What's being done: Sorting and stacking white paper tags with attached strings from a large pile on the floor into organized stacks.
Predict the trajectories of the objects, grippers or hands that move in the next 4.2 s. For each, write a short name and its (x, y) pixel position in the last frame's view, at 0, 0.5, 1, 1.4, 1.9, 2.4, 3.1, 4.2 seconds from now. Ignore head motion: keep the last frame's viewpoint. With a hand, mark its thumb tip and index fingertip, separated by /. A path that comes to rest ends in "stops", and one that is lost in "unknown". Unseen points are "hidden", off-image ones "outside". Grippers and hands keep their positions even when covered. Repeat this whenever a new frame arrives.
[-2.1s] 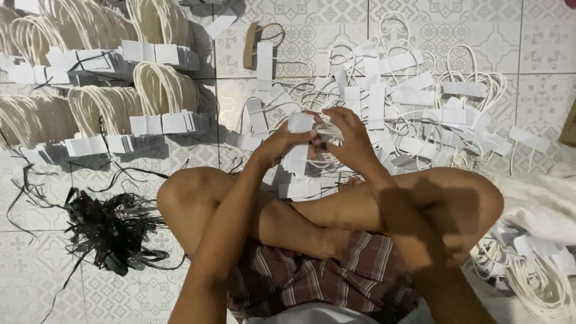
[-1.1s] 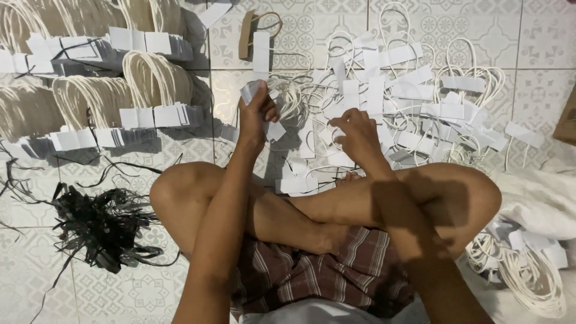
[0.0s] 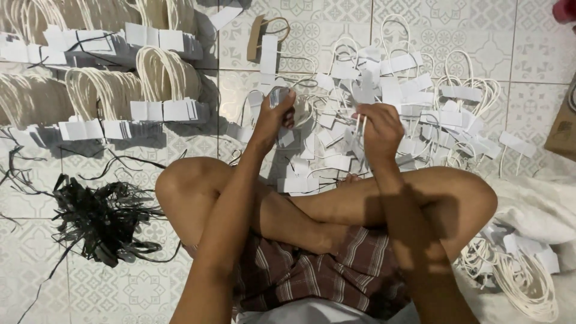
stack of white paper tags with string loops: (285, 112) (289, 117) (297, 124) (297, 125) (304, 142) (302, 129) (293, 121) (312, 133)
white paper tag with string loop: (362, 95) (381, 143) (332, 133) (328, 122) (327, 147) (325, 152) (294, 126) hidden
white paper tag with string loop: (358, 144) (397, 165) (343, 142) (339, 142) (341, 149) (347, 144) (374, 127) (326, 129)
left hand: (293, 91)/(289, 100) (296, 97)/(293, 103) (312, 107)/(309, 112) (315, 112)/(312, 114) (326, 132)/(320, 126) (310, 140)/(314, 103) (297, 105)/(297, 92) (324, 136)/(314, 106)
right hand: (362, 108)/(357, 113) (416, 95)/(420, 98) (377, 102)/(377, 93) (384, 101)/(384, 88) (359, 111)/(354, 99) (367, 108)/(366, 98) (376, 107)/(376, 100) (362, 112)/(360, 112)

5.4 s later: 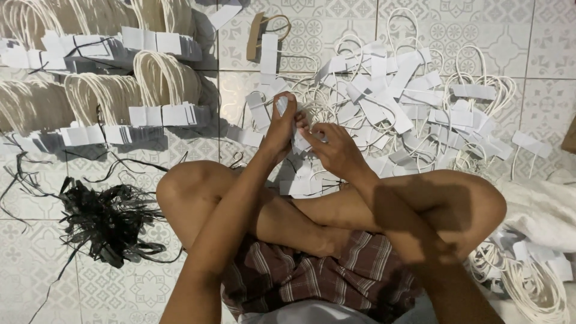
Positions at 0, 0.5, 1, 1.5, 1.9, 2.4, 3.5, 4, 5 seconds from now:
stack of white paper tags with string loops: (293, 123) (298, 124) (295, 117) (275, 106) (273, 110) (296, 120) (307, 138) (309, 135) (313, 144)
white paper tag with string loop: hidden hidden hidden (361, 91) (363, 92) (330, 116) (317, 142) hidden hidden
left hand: (290, 93)/(294, 93) (294, 93)/(297, 96) (287, 92)/(292, 88) (243, 81)/(264, 77) (257, 78)/(271, 86) (319, 121)/(305, 99) (325, 139)/(319, 116) (320, 131)/(315, 103) (324, 143)/(324, 106)
right hand: (310, 145)/(300, 131) (303, 147)/(307, 132) (306, 144)/(309, 139) (353, 107)/(364, 89) (355, 110)/(358, 108) (339, 125)/(334, 124) (323, 134)/(330, 143) (304, 175)/(326, 112) (300, 167)/(306, 131)

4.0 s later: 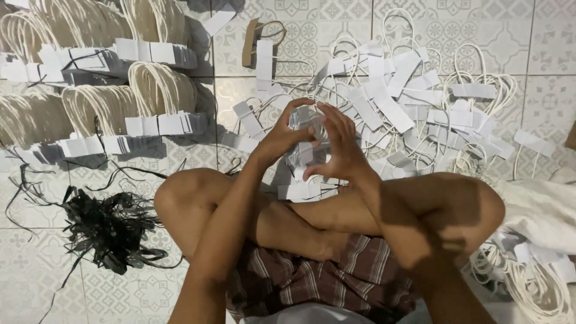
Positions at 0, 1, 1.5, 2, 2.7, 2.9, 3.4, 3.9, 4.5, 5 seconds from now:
stack of white paper tags with string loops: (305, 137) (310, 146) (259, 107) (259, 106) (275, 111) (284, 115) (290, 122) (295, 134) (266, 110) (265, 112)
white paper tag with string loop: hidden hidden (344, 107) (341, 101) (334, 108) (313, 110) (298, 122) (296, 134) hidden hidden
left hand: (316, 133)/(311, 104) (320, 145)/(320, 107) (263, 95)/(259, 82) (263, 93)/(247, 74) (286, 93)/(277, 82) (301, 106)/(287, 85) (305, 125)/(301, 91) (302, 142)/(315, 108) (269, 86)/(268, 95) (277, 90)/(273, 95)
right hand: (300, 177)/(321, 114) (297, 169)/(302, 133) (352, 104)/(351, 98) (327, 136)/(324, 128) (366, 102)/(368, 101) (342, 112)/(346, 109) (327, 124)/(326, 120) (327, 123)/(326, 118) (349, 136)/(359, 122) (337, 131)/(338, 123)

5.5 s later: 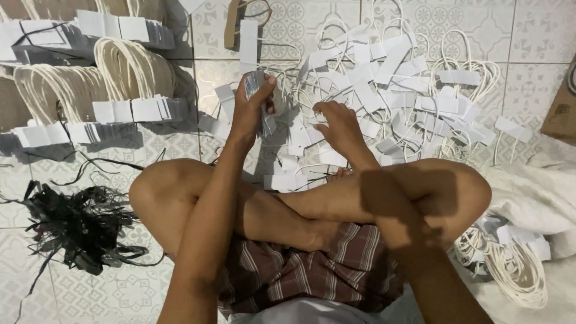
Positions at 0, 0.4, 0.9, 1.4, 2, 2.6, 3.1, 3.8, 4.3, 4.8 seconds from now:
stack of white paper tags with string loops: (261, 102) (260, 99) (264, 103) (272, 104) (270, 105) (284, 113) (270, 106) (254, 94) (287, 116) (303, 135)
white paper tag with string loop: hidden (355, 75) (365, 83) (334, 67) (297, 96) (293, 107) (279, 101) (260, 89) hidden hidden
white paper tag with string loop: hidden hidden (398, 32) (369, 19) (286, 15) stops
white paper tag with string loop: hidden hidden hidden hidden hidden hidden hidden (312, 124) (324, 132) (312, 138)
left hand: (275, 78)/(269, 80) (268, 75)/(265, 79) (273, 87)/(269, 81) (289, 94)/(279, 81) (277, 92)/(272, 82) (303, 110)/(291, 81) (285, 103)/(278, 75) (268, 89)/(247, 60) (299, 114)/(299, 87) (319, 144)/(321, 107)
right hand: (319, 126)/(314, 109) (334, 105)/(326, 96) (425, 86)/(434, 74) (411, 88)/(423, 76) (365, 96)/(370, 85) (295, 152)/(310, 93) (310, 116)/(310, 114) (324, 114)/(323, 103) (330, 109)/(327, 105) (321, 112)/(322, 112)

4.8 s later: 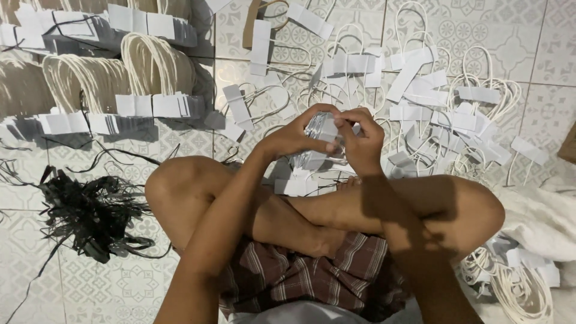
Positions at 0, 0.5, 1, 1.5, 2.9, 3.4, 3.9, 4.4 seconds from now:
stack of white paper tags with string loops: (317, 140) (313, 131) (319, 135) (247, 87) (295, 104) (302, 112) stops
white paper tag with string loop: hidden hidden hidden hidden (337, 114) (329, 113) (319, 107) (318, 109)
left hand: (332, 150)/(336, 114) (333, 155)/(324, 85) (322, 155)/(327, 92) (250, 91)/(220, 57) (305, 100)/(299, 76) (319, 108)/(311, 81) (315, 102)/(308, 79) (320, 111)/(309, 80)
right hand: (336, 119)/(337, 119) (304, 149)/(319, 131) (300, 162)/(310, 146) (345, 107)/(372, 76) (364, 100)/(389, 78) (356, 106)/(353, 96) (317, 128)/(330, 104) (314, 138)/(333, 100)

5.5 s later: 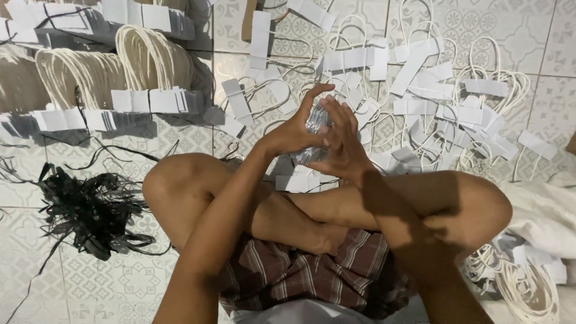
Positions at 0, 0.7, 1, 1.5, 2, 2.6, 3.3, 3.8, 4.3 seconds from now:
stack of white paper tags with string loops: (315, 130) (313, 132) (312, 134) (294, 111) (257, 87) (280, 96) (308, 118) (305, 138) (234, 103)
white paper tag with string loop: (349, 59) (349, 59) (349, 59) (349, 59) (349, 59) (334, 77) (314, 124) hidden hidden
left hand: (334, 142)/(330, 86) (329, 144)/(332, 86) (322, 136)/(327, 89) (305, 101)/(300, 63) (263, 80)/(240, 46) (289, 77)/(283, 55) (323, 118)/(316, 74) (321, 134)/(317, 98) (228, 90)/(230, 93)
right hand: (298, 158)/(317, 126) (292, 161)/(311, 124) (294, 157)/(311, 120) (306, 151)/(337, 93) (346, 117)/(347, 102) (377, 90)/(370, 81) (294, 160)/(315, 102) (296, 176)/(307, 125) (329, 142)/(326, 120)

